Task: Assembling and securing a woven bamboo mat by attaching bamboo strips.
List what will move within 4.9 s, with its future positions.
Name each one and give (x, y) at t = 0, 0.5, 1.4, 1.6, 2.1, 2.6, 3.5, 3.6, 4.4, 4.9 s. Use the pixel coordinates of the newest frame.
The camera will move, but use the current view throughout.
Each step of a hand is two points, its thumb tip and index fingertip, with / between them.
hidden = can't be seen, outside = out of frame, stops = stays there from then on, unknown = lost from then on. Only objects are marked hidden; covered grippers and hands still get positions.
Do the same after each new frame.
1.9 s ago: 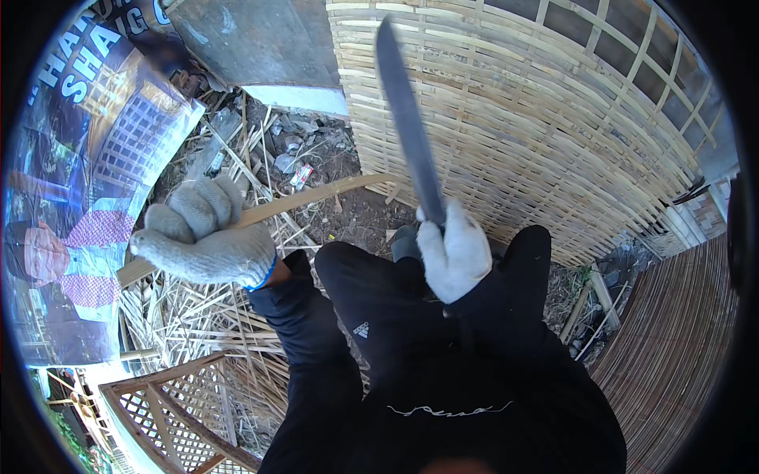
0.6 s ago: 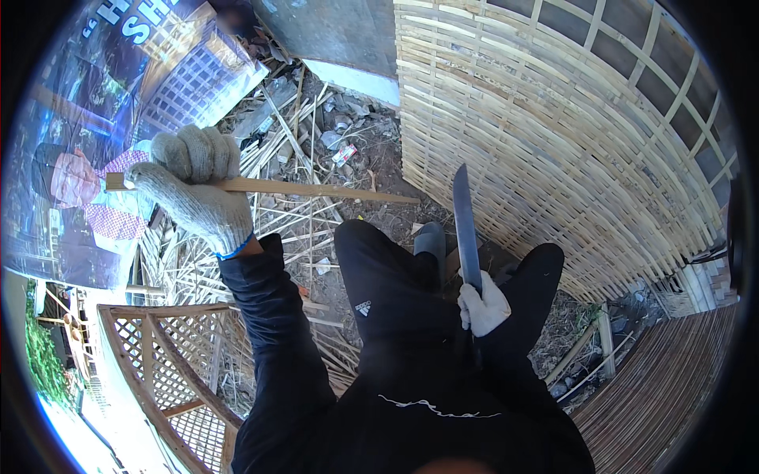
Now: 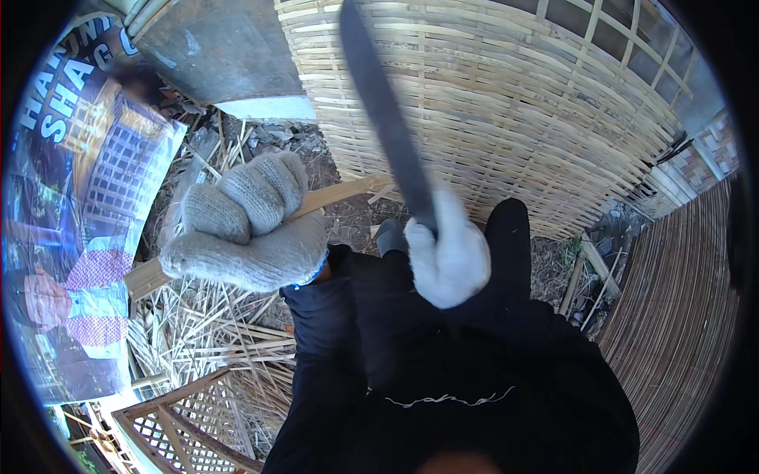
machete with dark steel blade: (394, 130) (398, 156) (422, 193) (418, 198) (442, 211) hidden hidden hidden (595, 284) (595, 284)
long flat bamboo strip: (311, 201) (333, 166) (337, 189) (310, 210) (279, 245) (306, 176) (408, 138) (441, 157) (429, 315) (442, 224)
left hand: (171, 261)/(245, 234) (196, 204)/(268, 193) (183, 241)/(255, 220) (155, 258)/(226, 239) (120, 290)/(173, 279) (167, 171)/(207, 153) (206, 98)/(227, 97) (261, 93)/(280, 95) (339, 174)/(348, 186) (357, 84)/(366, 99)
right hand: (419, 233)/(424, 177) (424, 221)/(429, 205) (429, 237)/(432, 228) (430, 242)/(434, 233) (454, 248)/(453, 244) (562, 309)/(563, 307) (561, 203)/(572, 174) (560, 233)/(569, 208) (529, 327)/(532, 328) (533, 275)/(549, 247)

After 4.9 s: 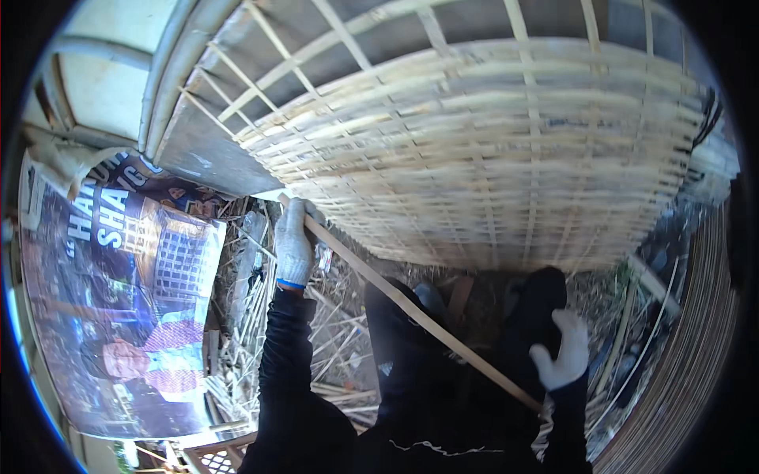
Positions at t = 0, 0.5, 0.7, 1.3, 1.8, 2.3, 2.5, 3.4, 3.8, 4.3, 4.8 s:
long flat bamboo strip: (415, 314) (555, 107) hidden (688, 175) (691, 147) (697, 138) (692, 141) outside (158, 31) (129, 63) (118, 83)
woven bamboo mat panel: (468, 154) (468, 154) (468, 154) (456, 132) (473, 125) (476, 117) (474, 125) (454, 113) (438, 115) (425, 119) (418, 120)
left hand: (299, 198)/(314, 208) (222, 145)/(229, 142) (233, 128)/(230, 130) (236, 120)/(230, 118) (239, 118)/(234, 115) (240, 116)/(239, 110) (237, 116)/(236, 112) (220, 140)/(220, 130) (205, 162)/(210, 153) (197, 190)/(202, 180) (168, 185)/(169, 171)
right hand: (537, 350)/(558, 316) (625, 268)/(629, 266) unknown

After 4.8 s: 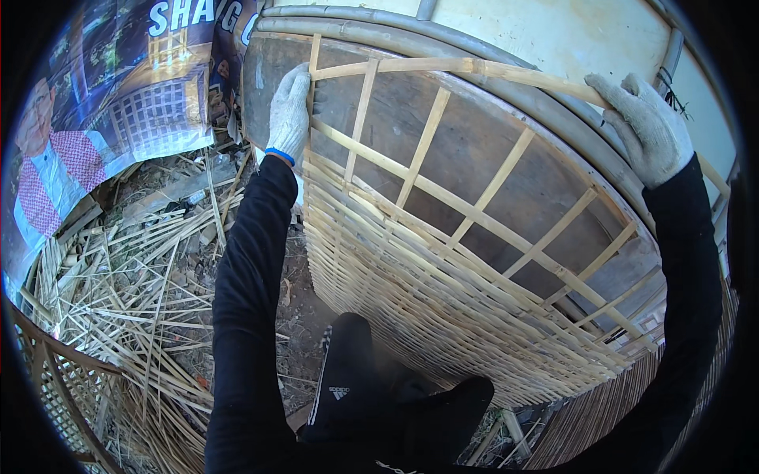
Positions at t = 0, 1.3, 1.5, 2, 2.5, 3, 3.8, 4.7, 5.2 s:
long flat bamboo strip: (534, 78) (495, 121) (494, 128) (532, 142) (527, 158) (580, 186) (586, 167) (604, 195) (608, 196)
woven bamboo mat panel: (436, 273) (422, 275) (427, 274) (430, 272) (422, 271) (454, 290) (458, 298) (473, 303) (477, 309)
left hand: (306, 75)/(312, 68) (259, 84)/(264, 74) (288, 84)/(279, 67) (304, 79)/(297, 62) (289, 59)/(300, 72) (271, 58)/(282, 66) (281, 53)/(288, 67) (290, 46)/(295, 63) (303, 43)/(302, 65)
right hand: (622, 116)/(604, 81) (588, 160)/(582, 145) (590, 182)/(583, 160) (602, 185)/(597, 163) (597, 215)/(593, 168) (640, 235)/(636, 197) (649, 220)/(631, 220) (668, 256)/(658, 258) (668, 268)/(670, 264)

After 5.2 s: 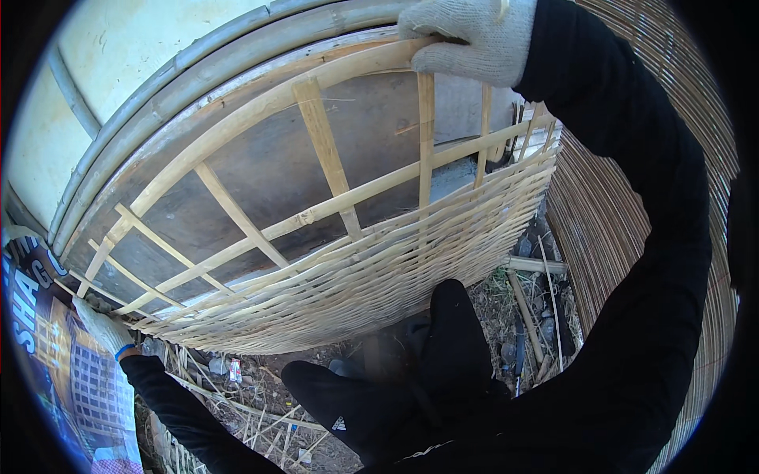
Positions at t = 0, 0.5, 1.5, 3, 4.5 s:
long flat bamboo strip: (291, 92) (294, 87) (343, 88) (340, 84) (384, 71)
woven bamboo mat panel: (362, 258) (358, 256) (363, 261) (368, 262) (380, 249)
left hand: (75, 296)/(90, 303) (74, 297)/(90, 304) (74, 297)/(87, 304) (78, 291)/(84, 284) (422, 86)/(384, 52)
right hand: (430, 58)/(434, 47) (420, 64)/(411, 37) (486, 57)/(460, 32) (496, 63)/(491, 63) (484, 67)/(474, 54)

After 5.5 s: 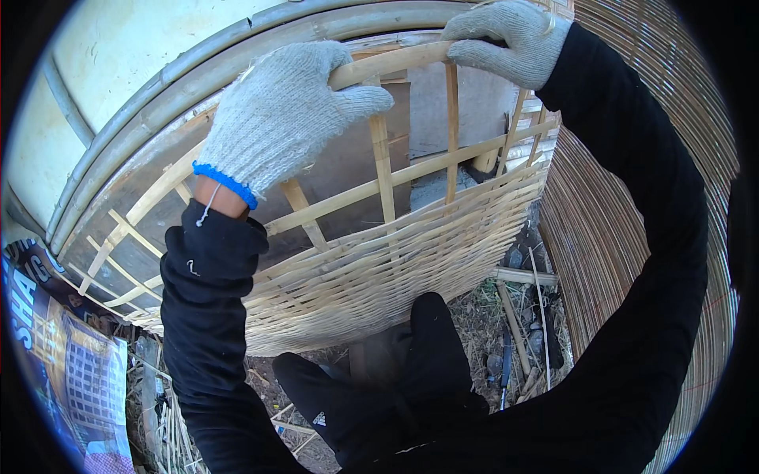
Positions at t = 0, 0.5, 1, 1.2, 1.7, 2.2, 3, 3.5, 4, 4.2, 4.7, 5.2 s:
long flat bamboo strip: (340, 77) (332, 79) (332, 78) (330, 81) (342, 74) (351, 74) (392, 54) (389, 54) (386, 49) (382, 47) (393, 54) (395, 56)
woven bamboo mat panel: (350, 263) (353, 256) (354, 256) (355, 257) (362, 260) (379, 251) (398, 247) (398, 247) (397, 247) (397, 246) (399, 246) (407, 245)
left hand: (385, 104)/(331, 82) (376, 101)/(333, 82) (376, 101)/(335, 83) (378, 97)/(338, 71) (368, 94)/(329, 74) (386, 98)/(353, 71) (432, 72)/(415, 44) (428, 65)/(411, 54) (427, 69)/(403, 38) (422, 67)/(399, 36) (433, 75)/(407, 43) (429, 68)/(412, 54)
right hand: (459, 51)/(448, 41) (456, 48)/(452, 42) (458, 53)/(460, 52) (456, 57)/(451, 48) (481, 62)/(468, 36) (487, 66)/(486, 40) (444, 69)/(429, 68) (449, 69)/(433, 66) (450, 69)/(448, 62) (450, 73)/(447, 65) (451, 75)/(434, 73) (531, 77)/(523, 74)

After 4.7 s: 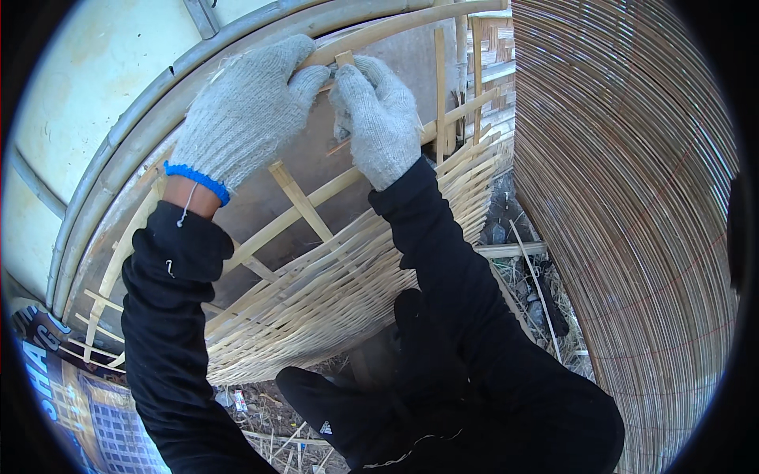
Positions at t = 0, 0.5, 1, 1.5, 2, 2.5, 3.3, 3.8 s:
long flat bamboo strip: (315, 58) (317, 59) (314, 64) (319, 77) (219, 155) (165, 198) (215, 152) (212, 154)
woven bamboo mat panel: (334, 267) (345, 263) (347, 259) (351, 260) (298, 297) (280, 296) stops
left hand: (325, 78)/(298, 50) (317, 72)/(302, 61) (324, 79)/(302, 58) (324, 95)/(301, 72) (315, 106)/(310, 62) (96, 354)/(91, 351) (97, 334)/(90, 331) (102, 324)/(92, 326)
right hand: (346, 70)/(332, 73) (450, 43)/(443, 42) (426, 41)/(409, 41) (436, 50)/(422, 48) (435, 69)/(445, 52) (436, 73)/(443, 55) (415, 56)/(405, 39) (421, 81)/(414, 62)

